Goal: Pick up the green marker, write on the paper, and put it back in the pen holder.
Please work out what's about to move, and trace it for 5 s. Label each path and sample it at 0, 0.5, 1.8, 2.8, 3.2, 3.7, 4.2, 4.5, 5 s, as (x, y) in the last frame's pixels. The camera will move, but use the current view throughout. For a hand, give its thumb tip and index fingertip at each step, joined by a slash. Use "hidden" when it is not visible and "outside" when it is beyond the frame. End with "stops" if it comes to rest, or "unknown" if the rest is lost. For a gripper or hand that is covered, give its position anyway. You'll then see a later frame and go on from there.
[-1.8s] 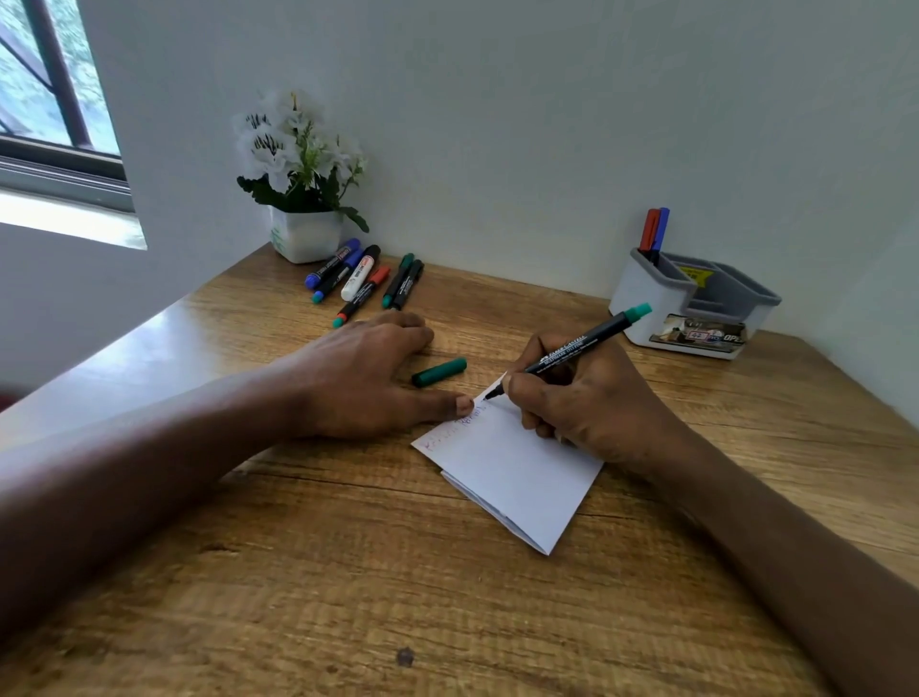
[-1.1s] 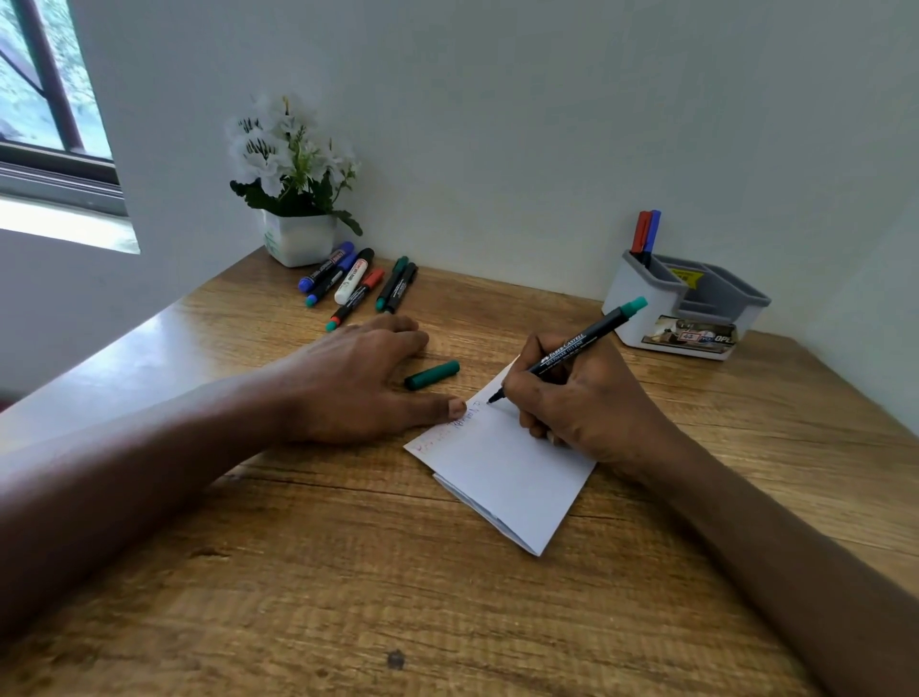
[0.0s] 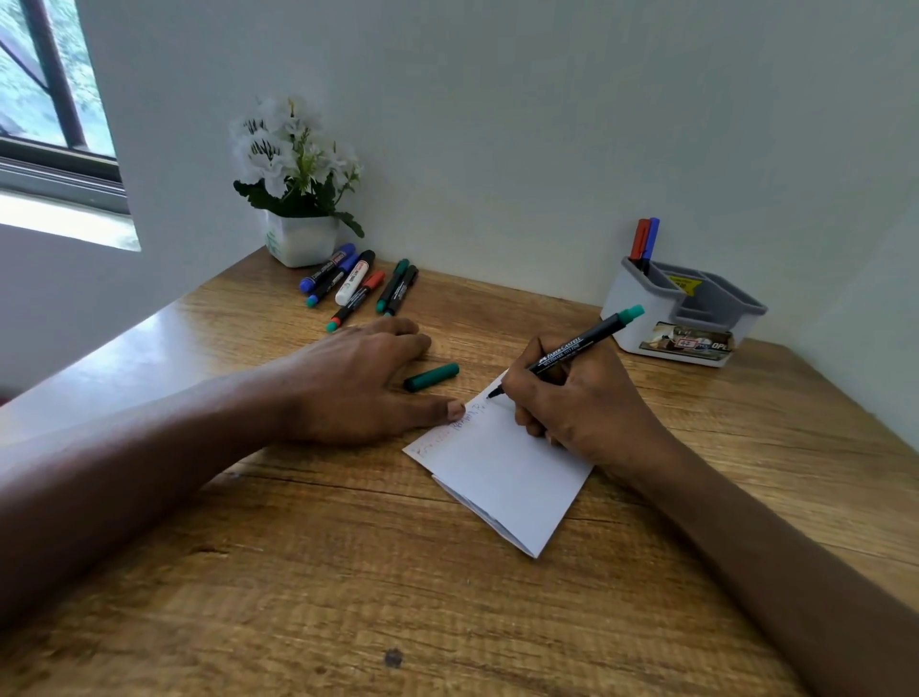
green marker: (567, 351) (569, 349) (590, 348) (563, 358) (577, 339) (596, 320) (613, 315) (648, 298) (693, 210)
green marker cap: (432, 377) (432, 377) (435, 374) (477, 360) (491, 352) (513, 332) (587, 270) (681, 236) (724, 162)
left hand: (464, 403)/(442, 334) (464, 402)/(440, 335) (458, 386)/(446, 352) (459, 360)/(480, 356) (470, 356)/(484, 355) (492, 334)/(495, 342) (470, 376)/(461, 325) (468, 398)/(462, 335) (470, 396)/(465, 336)
right hand: (500, 369)/(512, 384) (502, 369)/(513, 383) (522, 358)/(512, 361) (510, 349)/(511, 350) (526, 330)/(521, 343) (545, 299)/(530, 315) (637, 277)/(592, 271) (644, 283)/(692, 229) (695, 211)/(741, 131)

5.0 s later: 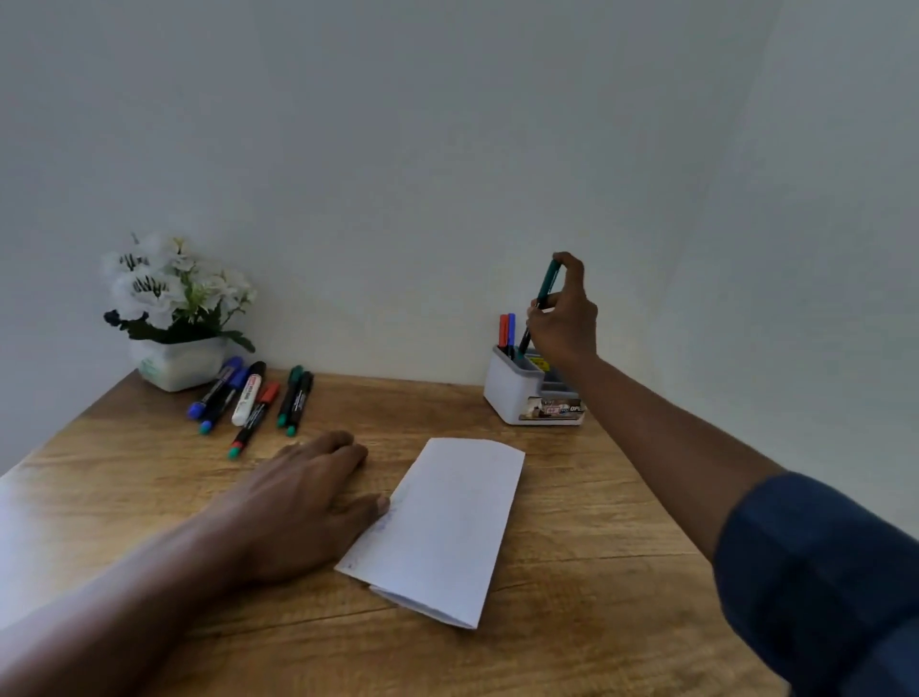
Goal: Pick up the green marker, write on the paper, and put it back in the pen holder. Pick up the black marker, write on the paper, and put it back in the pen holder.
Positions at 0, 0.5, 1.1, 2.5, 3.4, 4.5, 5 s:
green marker: (537, 310) (517, 335) stops
black marker: (299, 402) (299, 402) (299, 402) hidden (410, 412) (429, 418) (437, 417)
green marker cap: (550, 277) (519, 323) stops
black marker cap: (306, 382) (306, 382) (306, 382) hidden (355, 426) (409, 453) (364, 473)
left hand: (388, 497)/(373, 438) (391, 496)/(377, 437) (391, 500)/(376, 443) (389, 500)/(373, 445) (370, 437)/(354, 391) (388, 464)/(412, 432) (361, 472)/(350, 464)
right hand: (539, 311)/(556, 257) (507, 351)/(528, 299) (343, 372)/(308, 360) (301, 395)/(273, 379) (408, 404)/(400, 415) (425, 387)/(411, 411) (451, 373)/(412, 396)

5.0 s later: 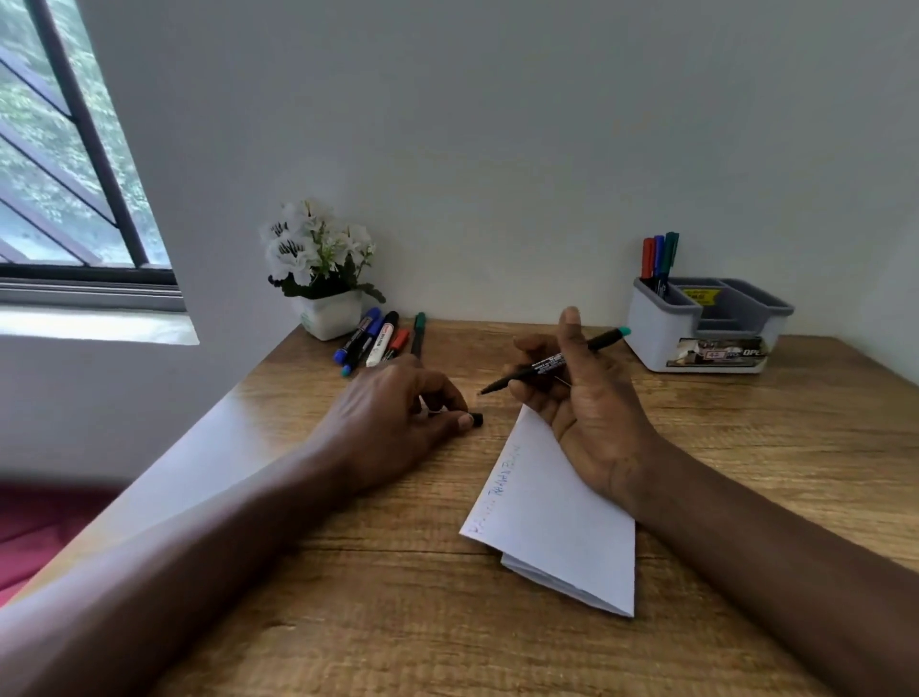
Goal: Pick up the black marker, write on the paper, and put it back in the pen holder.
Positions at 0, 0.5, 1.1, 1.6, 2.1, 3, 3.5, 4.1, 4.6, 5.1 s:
black marker: (554, 362) (594, 374) (595, 393) (594, 403) (581, 383) (581, 385) (587, 382) (587, 380) (592, 379) (596, 376)
black marker cap: (462, 420) (440, 428) stops
folded white paper: (559, 506) (559, 506) (521, 502) (514, 505) stops
left hand: (472, 418)/(463, 409) (489, 409)/(457, 380) (497, 452)/(464, 387) (488, 443)/(467, 381) stops
right hand: (566, 313)/(523, 340) (558, 362)/(547, 359) (565, 366)/(533, 376) (523, 419)/(521, 419) (513, 413)/(526, 427) (515, 414)/(530, 428) (520, 411)/(536, 422) (521, 406)/(539, 420) (527, 403)/(543, 418) (530, 402)/(547, 415)

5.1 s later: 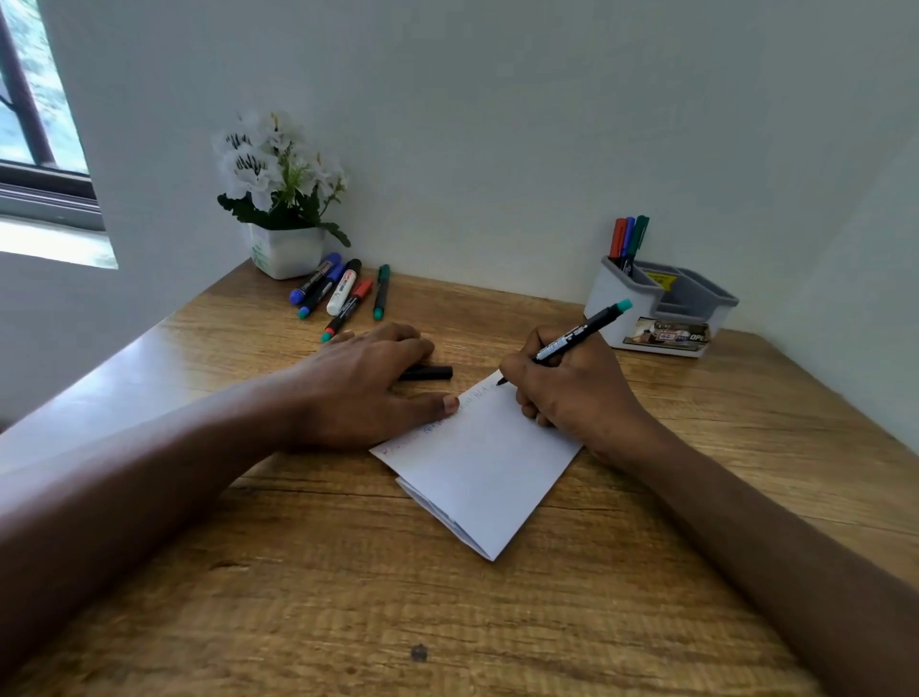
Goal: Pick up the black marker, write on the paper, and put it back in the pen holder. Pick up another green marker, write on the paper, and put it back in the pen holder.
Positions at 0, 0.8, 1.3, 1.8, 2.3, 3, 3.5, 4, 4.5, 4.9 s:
black marker: (566, 342) (582, 346) (566, 356) (568, 331) (597, 309) (700, 240) (656, 227) (619, 253) stops
black marker cap: (428, 372) (438, 357) (465, 355) (491, 340) (521, 296) (738, 191) (675, 190) (614, 240) stops
green marker cap: (383, 274) (383, 274) (383, 274) (383, 274) (383, 274) (383, 274) (383, 274) (383, 274) (383, 274) (396, 245)
left hand: (459, 399)/(441, 339) (436, 357)/(442, 353) (453, 360)/(470, 353) (474, 348)/(483, 343) (464, 341)/(465, 319) (470, 395)/(469, 350) (470, 394)/(471, 351) (470, 394)/(472, 350) (471, 396)/(468, 350) (471, 394)/(463, 348)
right hand: (502, 360)/(518, 374) (538, 316)/(507, 319) (523, 340)/(509, 341) (514, 323)/(506, 333) (568, 278)/(531, 289) (702, 234)/(710, 204) (654, 224)/(682, 166) (635, 246)/(634, 222) (428, 277)/(406, 257) (379, 271)/(390, 263)

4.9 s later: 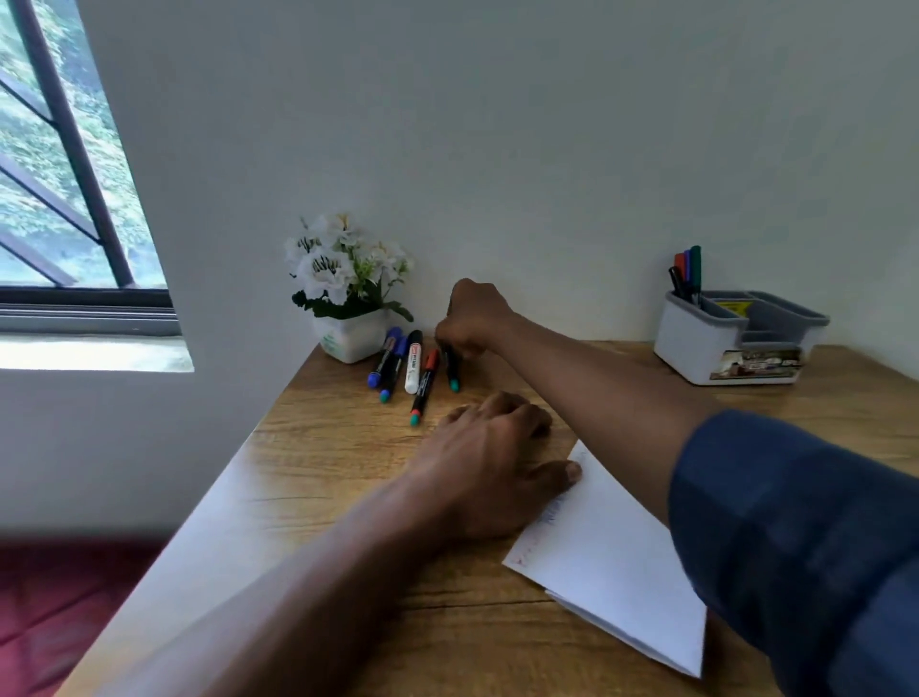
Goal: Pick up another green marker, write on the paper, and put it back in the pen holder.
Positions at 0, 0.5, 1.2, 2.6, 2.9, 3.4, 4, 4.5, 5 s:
green marker: (451, 365) (484, 316) (596, 422) (622, 444) (649, 419) (642, 397) (674, 408) (657, 391) (662, 393)
green marker cap: (460, 313) (476, 272) (567, 417) (543, 435) stops
left hand: (580, 465)/(552, 412) (575, 467)/(553, 421) (559, 428)/(573, 380) (526, 432)/(514, 408) (571, 469)/(525, 393) (563, 464)/(533, 402) stops
right hand: (445, 340)/(455, 331) (470, 289)/(480, 289) (598, 446)/(562, 394) (614, 431)/(586, 417) (626, 419)/(602, 364) (607, 394)/(607, 405) (600, 434)/(598, 430) (592, 420)/(607, 432) (593, 418)/(612, 432)

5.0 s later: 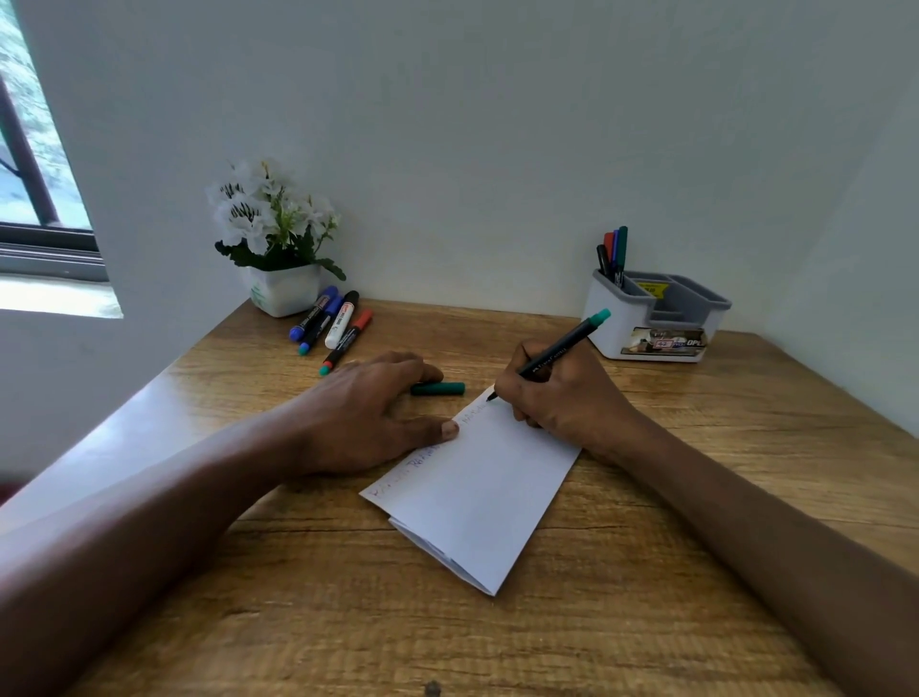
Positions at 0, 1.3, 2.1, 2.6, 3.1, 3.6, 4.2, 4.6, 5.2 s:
green marker: (550, 355) (553, 349) (559, 347) (560, 346) (576, 344) (575, 368) (574, 365) (553, 360) (558, 358)
green marker cap: (439, 389) (439, 389) (439, 389) (439, 389) (439, 389) (436, 372) (452, 370) (474, 368) (478, 367)
left hand: (455, 421)/(448, 366) (455, 420)/(449, 365) (455, 420)/(449, 367) (456, 420)/(453, 363) (453, 418)/(450, 369) (415, 373)/(426, 362) (425, 375)/(439, 362) (452, 382)/(461, 360) (457, 380)/(465, 366)
right hand: (494, 378)/(509, 391) (497, 371)/(511, 385) (505, 368)/(515, 382) (504, 366)/(515, 381) (520, 354)/(520, 374) (536, 340)/(494, 355) (530, 352)/(521, 359) (504, 347)/(506, 361) (514, 339)/(512, 358)

